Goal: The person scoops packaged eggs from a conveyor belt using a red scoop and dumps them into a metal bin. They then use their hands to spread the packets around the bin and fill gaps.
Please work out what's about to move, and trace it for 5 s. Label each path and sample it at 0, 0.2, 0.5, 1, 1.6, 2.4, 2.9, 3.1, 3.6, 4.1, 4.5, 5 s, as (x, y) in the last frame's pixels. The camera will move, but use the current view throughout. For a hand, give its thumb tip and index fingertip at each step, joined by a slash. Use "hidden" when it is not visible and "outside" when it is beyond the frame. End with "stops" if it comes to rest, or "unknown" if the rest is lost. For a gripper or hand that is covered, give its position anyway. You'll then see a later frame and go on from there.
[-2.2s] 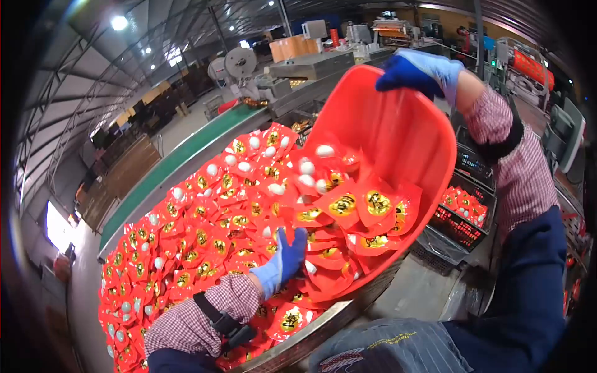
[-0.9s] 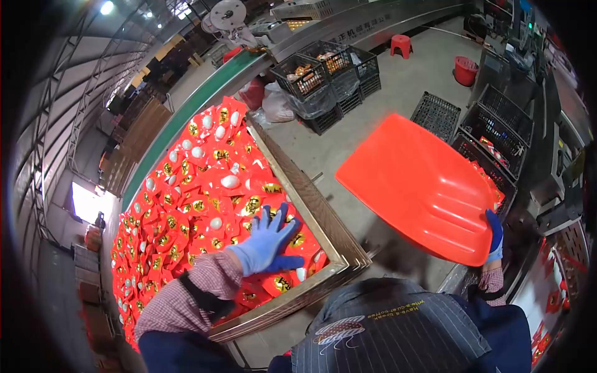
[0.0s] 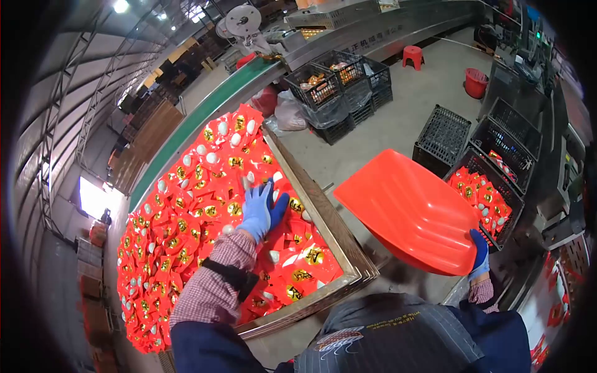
red plastic scoop: (412, 213) (418, 217) (410, 208) (416, 213) (415, 213) (398, 218) (392, 211) (394, 212) (395, 217) (409, 217) (415, 219) (415, 215)
left hand: (284, 201)/(269, 179) (307, 224)/(293, 196) (311, 229)/(298, 203) (294, 196)/(290, 177) (280, 176)/(274, 159) (279, 190)/(275, 169) (278, 204)/(265, 180) (294, 210)/(282, 184) (291, 214)/(283, 182) (268, 255)/(262, 225) (275, 224)/(268, 214) (226, 124)/(225, 112)
right hand: (474, 232)/(467, 228) (476, 237)/(468, 233) (469, 228)/(462, 225) (477, 235)/(470, 230) (476, 241)/(469, 237) (459, 240)/(452, 238) (452, 230)/(447, 227) (455, 232)/(448, 230) (455, 237)/(448, 233) (465, 236)/(460, 232) (472, 242)/(466, 239) (469, 243)/(464, 239)

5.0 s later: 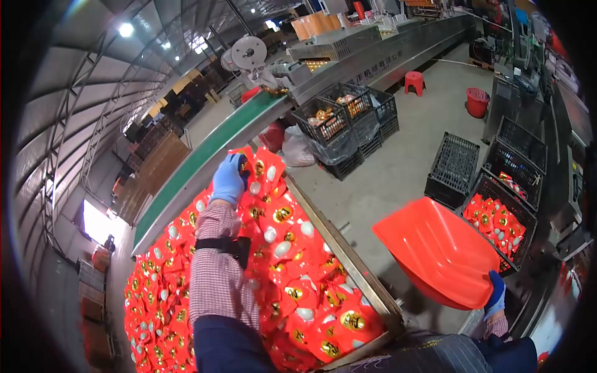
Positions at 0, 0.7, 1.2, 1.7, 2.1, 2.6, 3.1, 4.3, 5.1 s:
red plastic scoop: (439, 253) (432, 248) (437, 247) (496, 306) (507, 360) outside outside hidden hidden
left hand: (246, 171)/(243, 157) (290, 254)/(287, 233) (409, 348)/(426, 322) (402, 336)/(415, 318) (400, 331)/(415, 314) (398, 327)/(380, 317) (387, 288)/(378, 280) (396, 291)/(387, 283) (412, 311)/(407, 294)
right hand: (493, 274)/(487, 270) (487, 267)/(481, 263) (481, 279)/(475, 271) (495, 368)/(496, 355) unknown

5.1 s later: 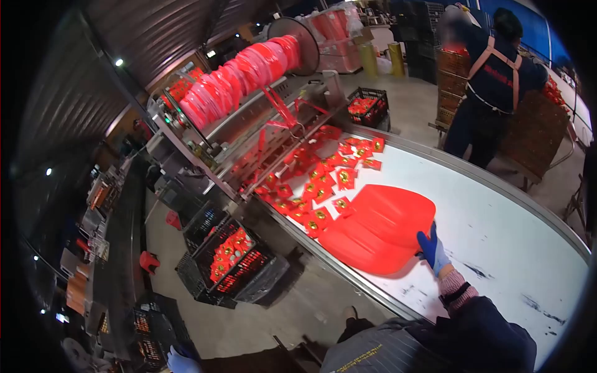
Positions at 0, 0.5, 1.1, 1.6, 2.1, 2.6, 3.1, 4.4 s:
red plastic scoop: (381, 228) (347, 210) (336, 203) (332, 200) (337, 204) (337, 197) (330, 198) outside
scoopful of red egg packets: (306, 199) (306, 199) (306, 199) (315, 190) (325, 188) (331, 184) (320, 196) outside
left hand: (181, 346)/(174, 346) (246, 284)/(232, 274) (281, 183)/(273, 175) (319, 206)/(311, 200) (282, 168)/(274, 169) (329, 176)/(330, 169) (287, 194)/(286, 191) outside
right hand: (419, 233)/(435, 219) (384, 207)/(395, 194) (363, 206)/(378, 199) (364, 199)/(373, 191) (365, 213)/(377, 207) (362, 207)/(373, 201) (372, 210)/(375, 203) (83, 346)/(86, 340)

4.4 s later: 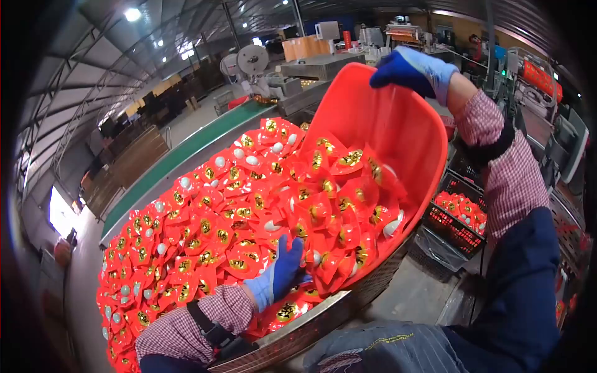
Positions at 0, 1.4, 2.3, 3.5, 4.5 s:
red plastic scoop: (373, 168) (419, 207) (417, 209) (412, 216) (405, 224)
scoopful of red egg packets: (340, 210) (353, 222) (345, 219) hidden hidden
left hand: (293, 243)/(293, 252) (348, 177)/(335, 163) (383, 218)/(377, 207) (323, 214)/(313, 209) (343, 206)/(331, 181)
right hand: (374, 79)/(382, 83) (471, 206)/(464, 206) (463, 204)/(455, 205) (461, 214)/(455, 216) (456, 226)/(450, 228)

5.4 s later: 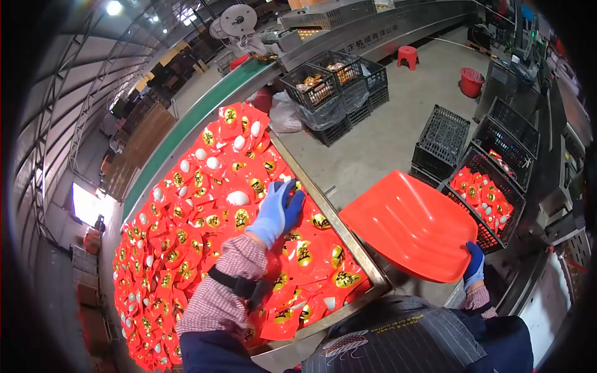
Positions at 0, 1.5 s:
left hand: (301, 197)/(293, 184) (275, 207)/(273, 184)

